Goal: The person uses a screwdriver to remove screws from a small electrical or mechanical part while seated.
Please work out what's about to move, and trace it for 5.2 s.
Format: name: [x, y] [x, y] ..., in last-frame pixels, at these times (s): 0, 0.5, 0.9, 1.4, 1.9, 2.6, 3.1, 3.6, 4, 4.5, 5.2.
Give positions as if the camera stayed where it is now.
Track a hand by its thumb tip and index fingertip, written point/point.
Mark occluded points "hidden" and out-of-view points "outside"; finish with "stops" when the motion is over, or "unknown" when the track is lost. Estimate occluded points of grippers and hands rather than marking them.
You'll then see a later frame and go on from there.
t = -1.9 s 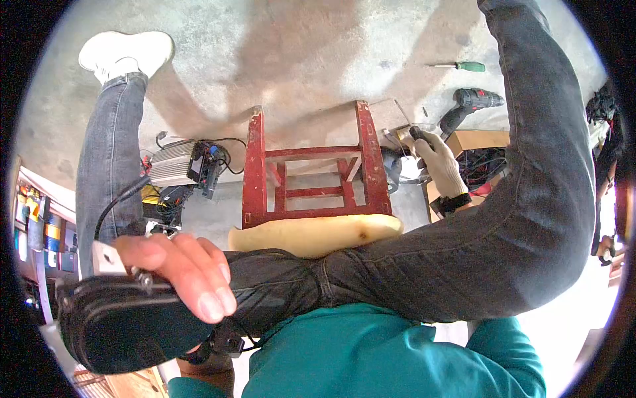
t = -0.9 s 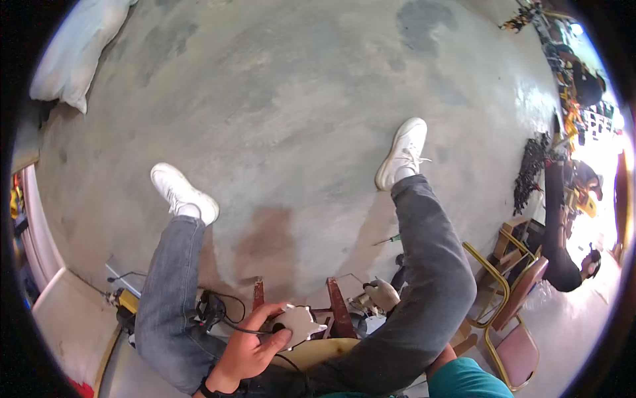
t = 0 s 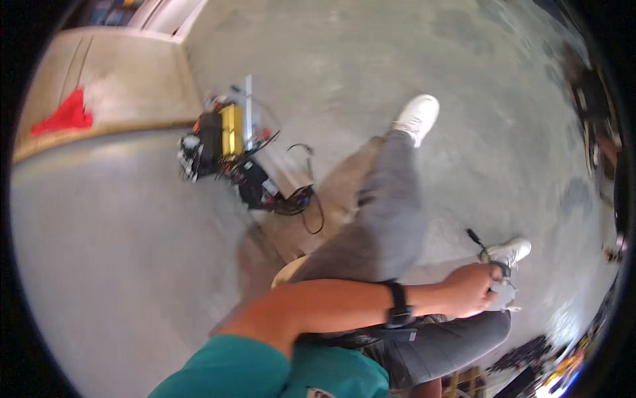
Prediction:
black oval display unit with metal bracket and cable: [502, 289] hidden hidden hidden hidden [393, 163] [399, 141] [398, 144] [421, 159] [408, 242] [398, 263]
black and red screwdriver: hidden hidden hidden hidden hidden [335, 230] [331, 230] [329, 227] [347, 224] [434, 303] [438, 329]
left hand: [487, 296]/[492, 281] [493, 305]/[495, 278] [507, 296]/[509, 278] [493, 259]/[489, 243] [484, 219]/[494, 225] [391, 181]/[388, 158] [397, 180]/[391, 159] [399, 181]/[386, 161] [398, 170]/[410, 177] [406, 212]/[429, 225] [411, 253]/[431, 261]
right hand: [420, 318]/[416, 320] [468, 347]/[466, 348] [487, 350]/[481, 355] [495, 351]/[491, 363] [524, 283]/[530, 268] [339, 233]/[345, 222] [335, 235]/[338, 221] [333, 232]/[336, 220] [358, 236]/[366, 223] [434, 332]/[446, 317] [444, 356]/[444, 338]

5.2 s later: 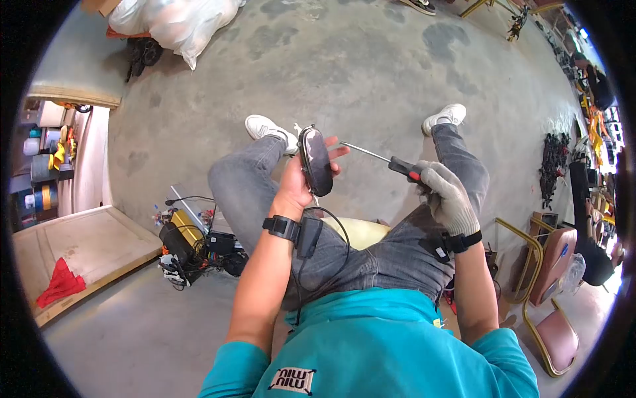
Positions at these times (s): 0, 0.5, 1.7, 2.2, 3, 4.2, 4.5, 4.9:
right hand: [427, 169]/[415, 167] [420, 171]/[411, 169] [412, 176]/[409, 166] stops

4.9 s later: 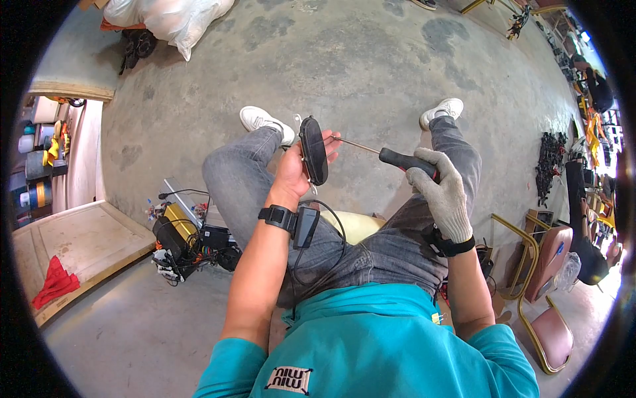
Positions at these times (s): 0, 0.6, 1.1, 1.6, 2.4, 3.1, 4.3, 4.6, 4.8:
black and red screwdriver: [386, 155] [386, 155] [386, 155] [387, 155] [388, 156] [400, 150] [391, 152] stops
left hand: [306, 136]/[328, 132] [306, 135]/[328, 132] [307, 135]/[330, 133] [307, 136]/[330, 133] [310, 138]/[332, 134] [309, 134]/[331, 137] [312, 132]/[336, 142] stops
right hand: [412, 172]/[417, 155] [412, 172]/[418, 155] [413, 172]/[419, 155] [415, 172]/[420, 154] [410, 175]/[416, 153] [429, 170]/[431, 149] [420, 168]/[423, 149] stops

